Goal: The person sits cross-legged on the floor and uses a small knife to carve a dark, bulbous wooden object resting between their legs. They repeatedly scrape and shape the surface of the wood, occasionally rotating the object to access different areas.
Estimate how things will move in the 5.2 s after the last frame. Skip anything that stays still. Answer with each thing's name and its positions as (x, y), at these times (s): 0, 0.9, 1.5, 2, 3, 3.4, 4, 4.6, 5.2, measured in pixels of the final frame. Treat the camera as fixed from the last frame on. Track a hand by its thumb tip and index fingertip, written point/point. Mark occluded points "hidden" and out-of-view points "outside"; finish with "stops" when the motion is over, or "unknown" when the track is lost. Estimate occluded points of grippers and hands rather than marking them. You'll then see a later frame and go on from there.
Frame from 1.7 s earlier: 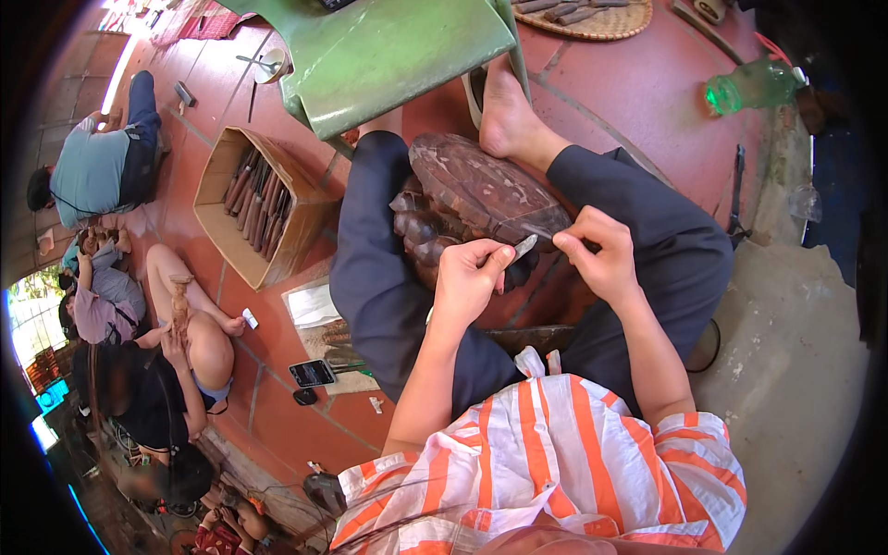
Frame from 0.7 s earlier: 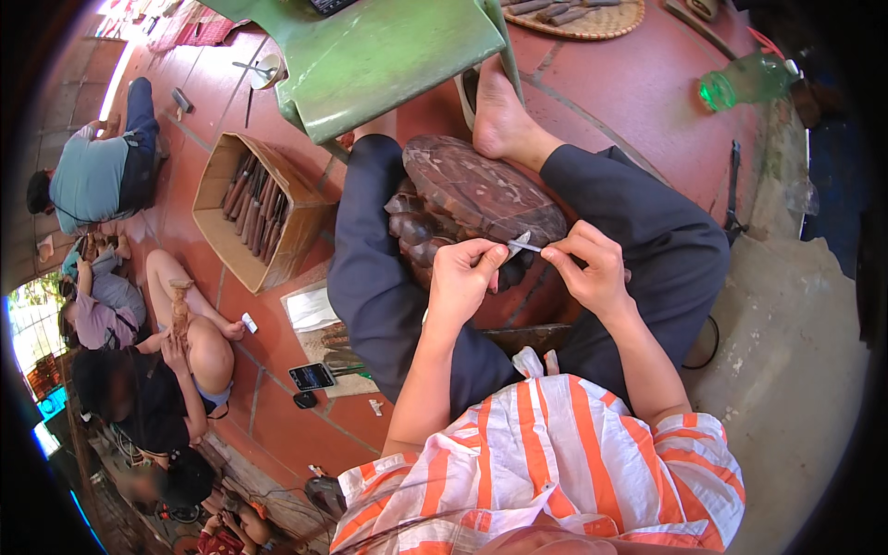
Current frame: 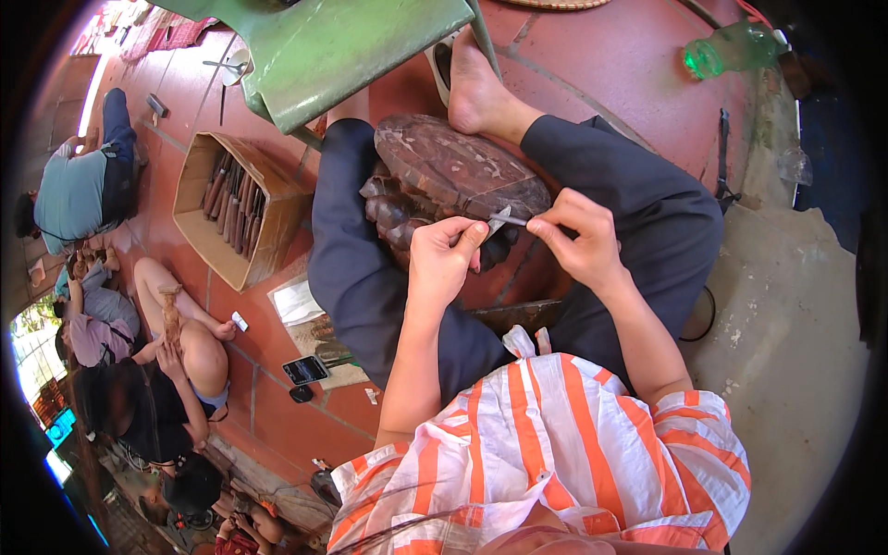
long flat scraping blade: (493, 226) (494, 225) (507, 241) (524, 284) (524, 299) (530, 301) (455, 260) (467, 263) (471, 272)
metal honing rod with wooden handle: (547, 228) (546, 228) (584, 221) (575, 253) (564, 264) (570, 263) (533, 259) (515, 268) (518, 262)
left hand: (485, 224)/(489, 234) (487, 224)/(489, 232) (508, 252)/(511, 240) (519, 292)/(519, 279) (514, 306)/(515, 294) (518, 305)/(515, 299) (455, 265)/(452, 270) (460, 263)/(458, 278) (463, 270)/(461, 285)
right hand: (532, 225)/(542, 225) (533, 224)/(545, 222) (543, 261)/(547, 206) (543, 285)/(543, 278) (544, 309)/(540, 295) (545, 292)/(542, 290) (523, 257)/(527, 260) (501, 267)/(518, 270) (502, 262)/(516, 264)

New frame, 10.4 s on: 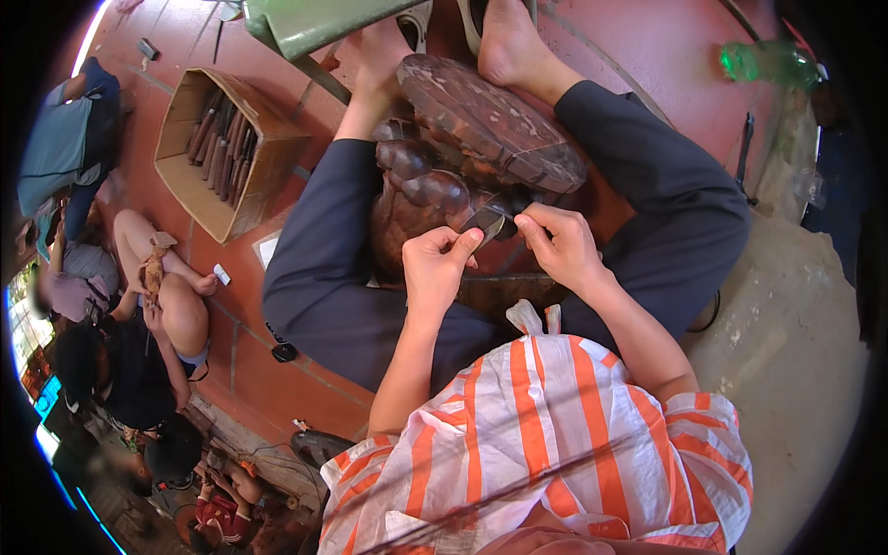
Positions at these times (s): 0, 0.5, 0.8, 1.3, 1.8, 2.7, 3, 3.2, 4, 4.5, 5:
long flat scraping blade: (488, 233) (510, 280) (514, 291) (520, 314) (516, 301) (508, 272) (541, 258) (631, 253) (576, 258) (580, 249) (584, 227)
metal honing rod with wooden handle: (534, 226) (552, 265) (551, 269) (551, 285) hidden hidden hidden hidden hidden hidden hidden
left hand: (476, 231)/(472, 254) (507, 276)/(495, 280) (508, 290)/(496, 296) (508, 313)/(495, 317) (432, 232)/(449, 232) (475, 242)/(477, 242) (515, 271)/(511, 253) (506, 302)/(505, 257) (564, 305)/(519, 237) (570, 306)/(526, 234) (570, 305)/(528, 223)
right hand: (517, 222)/(526, 228) (525, 290)/(527, 264) (530, 298)/(532, 286) (534, 320)/(527, 315) (458, 48)/(463, 43) (546, 280)/(542, 265) (546, 317)/(554, 309) (577, 252)/(576, 248) (521, 234)/(517, 221) (521, 229)/(512, 213) (523, 215)/(516, 201)

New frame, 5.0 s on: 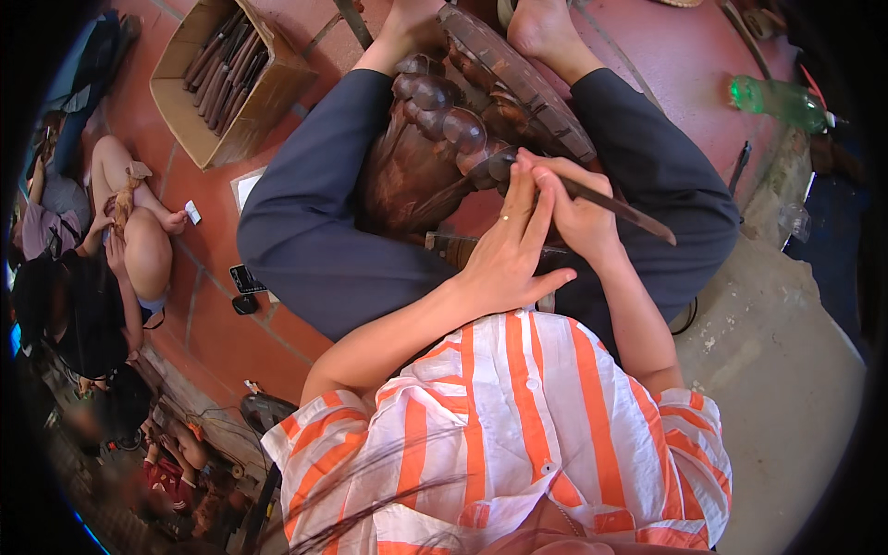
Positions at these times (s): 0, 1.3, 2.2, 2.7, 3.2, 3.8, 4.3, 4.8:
long flat scraping blade: (592, 197) (604, 180) (599, 163) (602, 164) (595, 212) (601, 196) (585, 200) (601, 186)
left hand: (564, 277)/(541, 181) (572, 280)/(537, 174) (570, 269)/(531, 159) (570, 272)/(531, 160) (563, 291)/(531, 185) (566, 274)/(541, 165) (562, 278)/(531, 169) (569, 272)/(544, 160)
right hand: (535, 175)/(527, 161) (534, 166)/(528, 160) (533, 156)/(529, 151) (532, 156)/(532, 154) (533, 181)/(528, 169) (546, 170)/(538, 165) (536, 167)/(530, 165) (554, 165)/(547, 161)

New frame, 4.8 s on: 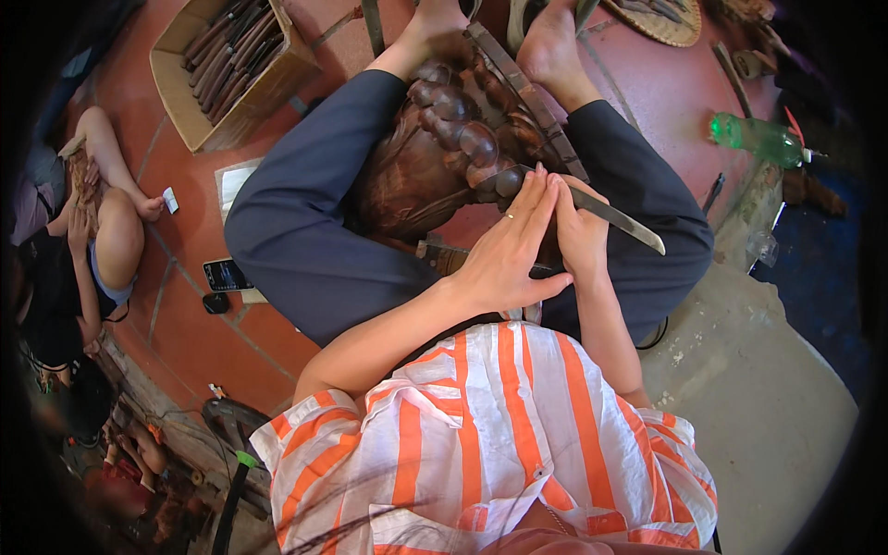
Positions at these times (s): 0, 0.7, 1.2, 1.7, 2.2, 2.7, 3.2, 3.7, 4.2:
long flat scraping blade: (597, 208) (588, 214) (582, 231) (584, 219) (559, 247) (578, 233) (581, 223) (578, 234) (581, 215)
left hand: (559, 286)/(551, 180) (548, 281)/(549, 188) (541, 288)/(537, 198) (549, 277)/(552, 188) (517, 291)/(513, 207) (525, 277)/(529, 195) (528, 276)/(530, 191) (521, 274)/(522, 194) (530, 270)/(529, 184)
right hand: (554, 185)/(546, 181) (545, 195)/(535, 186) (538, 195)/(528, 185) (546, 194)/(535, 184) (518, 214)/(513, 199) (534, 201)/(523, 187) (537, 199)/(524, 187) (533, 200)/(522, 190) (541, 193)/(525, 186)

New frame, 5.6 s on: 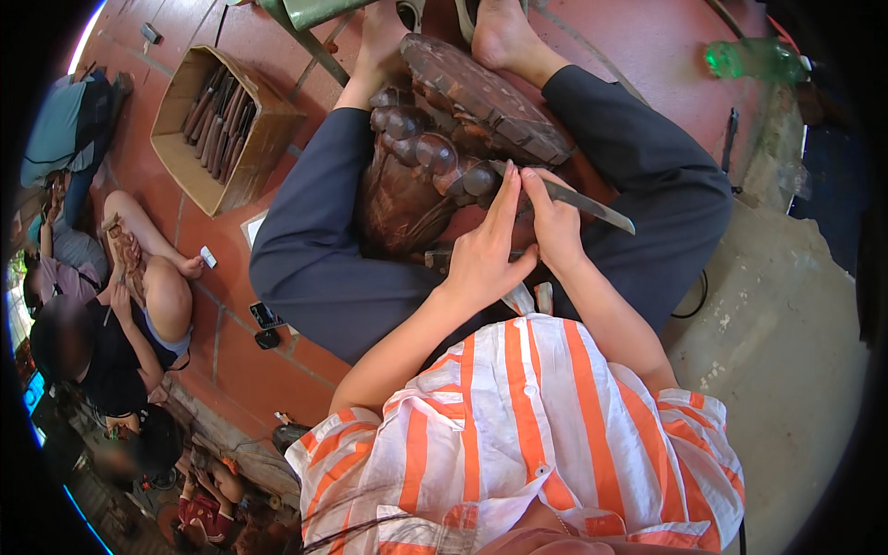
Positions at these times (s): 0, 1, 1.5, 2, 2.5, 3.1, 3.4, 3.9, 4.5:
long flat scraping blade: (565, 194) (565, 213) (560, 198) (561, 201) (558, 188) stops

